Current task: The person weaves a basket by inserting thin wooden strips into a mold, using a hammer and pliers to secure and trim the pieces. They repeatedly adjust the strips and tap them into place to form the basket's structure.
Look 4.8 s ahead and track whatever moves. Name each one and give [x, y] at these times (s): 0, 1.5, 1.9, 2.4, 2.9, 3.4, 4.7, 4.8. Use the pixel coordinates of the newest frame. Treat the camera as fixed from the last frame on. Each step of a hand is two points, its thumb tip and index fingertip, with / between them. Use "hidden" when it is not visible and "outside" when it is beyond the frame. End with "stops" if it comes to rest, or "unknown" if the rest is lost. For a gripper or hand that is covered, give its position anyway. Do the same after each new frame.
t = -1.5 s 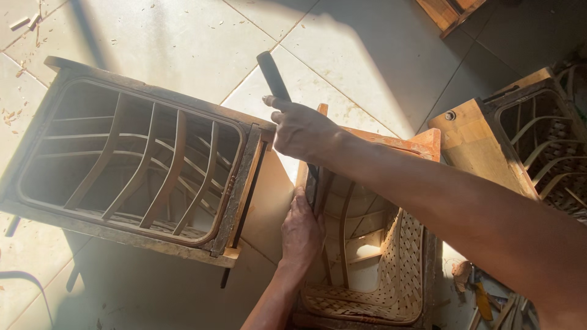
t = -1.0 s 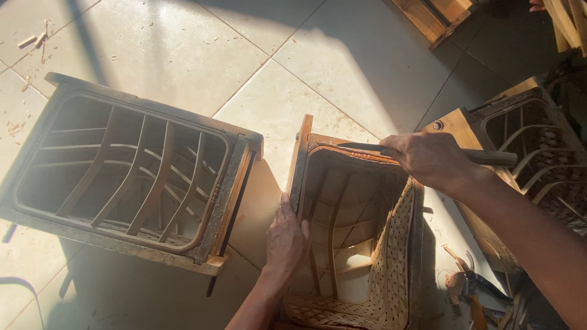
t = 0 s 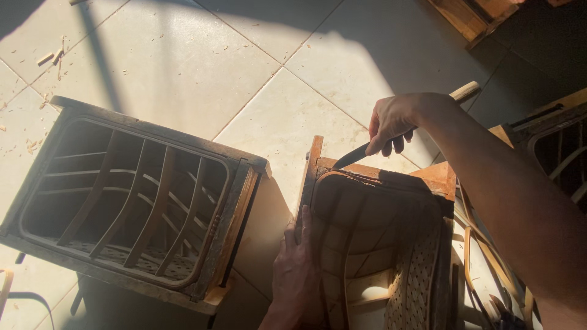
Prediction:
knife with long wooden handle: [408, 125] [521, 171] [525, 256] [502, 274] [530, 275] outside outside outside
wooden mold with woven basket: [376, 252] [360, 257] [357, 266] stops
left hand: [308, 253]/[300, 207] [384, 173]/[381, 173] [386, 169]/[385, 165] [462, 308]/[420, 253] [467, 317]/[413, 257] [467, 315]/[413, 255] outside outside
right hand: [370, 154]/[380, 151] [461, 191]/[474, 193] [492, 243]/[493, 236] [475, 253]/[467, 254] [473, 234]/[474, 249] [472, 279]/[472, 290] outside outside

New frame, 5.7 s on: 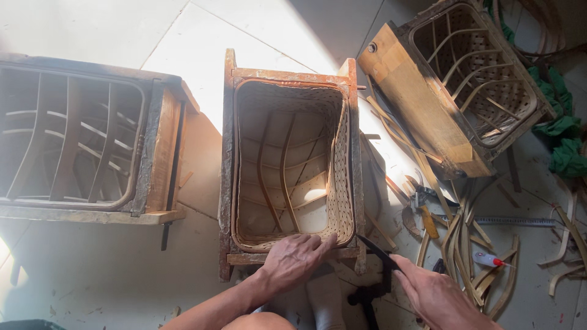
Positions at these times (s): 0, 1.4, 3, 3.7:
knife with long wooden handle: [404, 273] [436, 271] hidden [302, 87]
wooden mold with woven basket: [293, 167] [298, 167] [297, 150] [272, 149]
left hand: [313, 256]/[327, 235] [330, 256]/[345, 231] [261, 197]/[239, 167] [267, 192]/[253, 166]
right hand: [395, 278]/[389, 257] [390, 241]/[394, 249] [424, 194]/[429, 169] [284, 119]/[265, 114]

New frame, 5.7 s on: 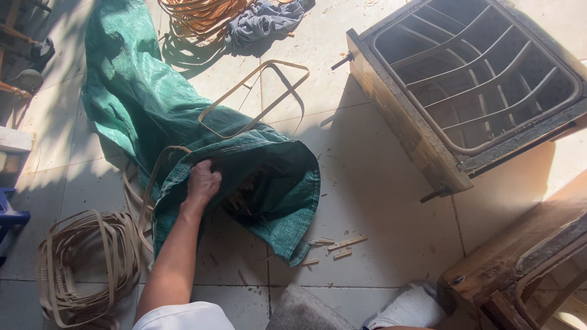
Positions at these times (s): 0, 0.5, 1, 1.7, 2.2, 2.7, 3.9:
wooden mold with woven basket: [537, 275] [537, 275] [537, 275] [537, 275] [537, 275] [537, 275] outside
green woven sack: [197, 147] [197, 148] [377, 194] stops
long thin bamboo strip: hidden hidden hidden [427, 265] outside [450, 302] outside
left hand: [221, 168]/[221, 164] [257, 179]/[256, 166] [285, 213]/[282, 204] outside [333, 193]/[340, 189] [429, 158]/[425, 129] outside

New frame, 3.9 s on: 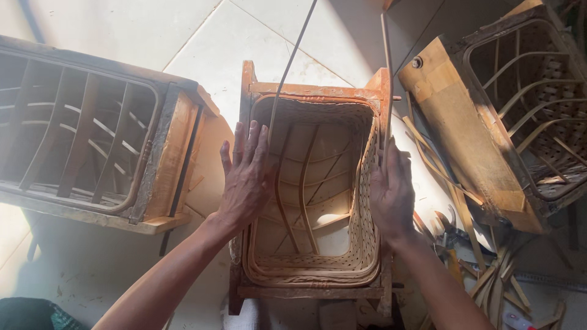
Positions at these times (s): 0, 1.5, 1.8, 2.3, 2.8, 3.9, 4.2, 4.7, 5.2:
wooden mold with woven basket: [314, 188] [312, 218] [311, 216] [309, 220] [310, 225] stops
long thin bamboo strip: [312, 278] [311, 315] [304, 318] [309, 317] [311, 317] [303, 318] [320, 315] [369, 241] [317, 321]
left hand: [272, 169]/[262, 128] [317, 303]/[294, 301] [366, 317]/[362, 316] [350, 279]/[353, 282] [317, 128]/[320, 128] [311, 151]/[320, 139] [318, 151]/[328, 132] [324, 130]/[348, 104] [336, 129]/[338, 117]
right hand: [378, 167]/[396, 139] [361, 208]/[372, 178] [360, 208]/[372, 178] [358, 209]/[371, 181] [355, 214]/[380, 183] [358, 164]/[382, 144] [363, 167]/[380, 146] [358, 154]/[378, 143] [356, 163]/[385, 144]

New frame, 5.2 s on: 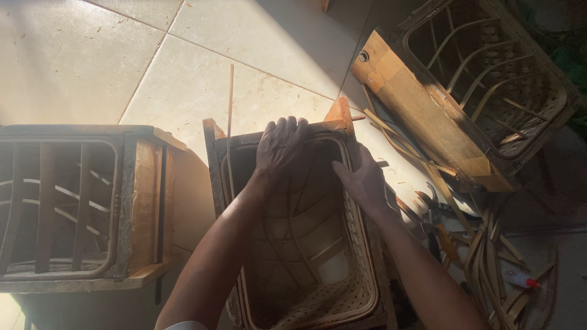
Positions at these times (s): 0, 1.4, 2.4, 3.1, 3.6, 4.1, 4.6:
wooden mold with woven basket: [298, 231] [303, 224] [302, 217] [306, 220] [304, 217] stops
long thin bamboo strip: [328, 322] [317, 313] [246, 276] [309, 308] [305, 309] [315, 308] [322, 303]
left hand: [304, 132]/[303, 120] [297, 135]/[283, 102] [232, 182]/[217, 150] [240, 156]/[207, 143] [239, 156]/[209, 141] [240, 157]/[210, 141] [238, 152]/[210, 139]
right hand: [330, 159]/[354, 136] [325, 201]/[334, 178] [251, 132]/[228, 111] [264, 144]/[277, 141] [244, 146]/[233, 141] [244, 168]/[241, 161] [249, 282]/[253, 277]

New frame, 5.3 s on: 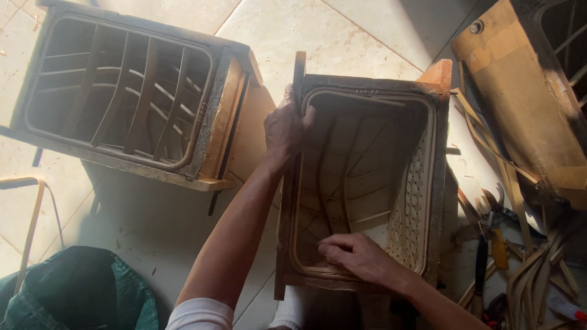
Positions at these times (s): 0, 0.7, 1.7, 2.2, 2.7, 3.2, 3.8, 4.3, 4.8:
wooden mold with woven basket: [362, 183] [360, 186] [361, 189] [357, 187] [357, 190] [351, 194] [350, 193] [340, 188] [351, 190]
long thin bamboo strip: [353, 274] [354, 277] [356, 276] [342, 275] [293, 208] [350, 283] [344, 281] [353, 287] [354, 278]
left hand: [313, 106]/[286, 83] [338, 261]/[303, 269] [324, 134]/[286, 99] [305, 119]/[280, 100] [344, 109]/[362, 94] [342, 108]/[363, 99] [341, 106]/[364, 95] [338, 116]/[348, 105] [344, 105]/[359, 98]
right hand: [328, 249]/[324, 246] [366, 285]/[361, 268] [413, 187]/[422, 163] [393, 115]/[403, 110] [397, 110]/[404, 105] [412, 124]/[427, 112] [497, 226]/[509, 208] [514, 299]/[523, 286] [474, 236]/[525, 201]

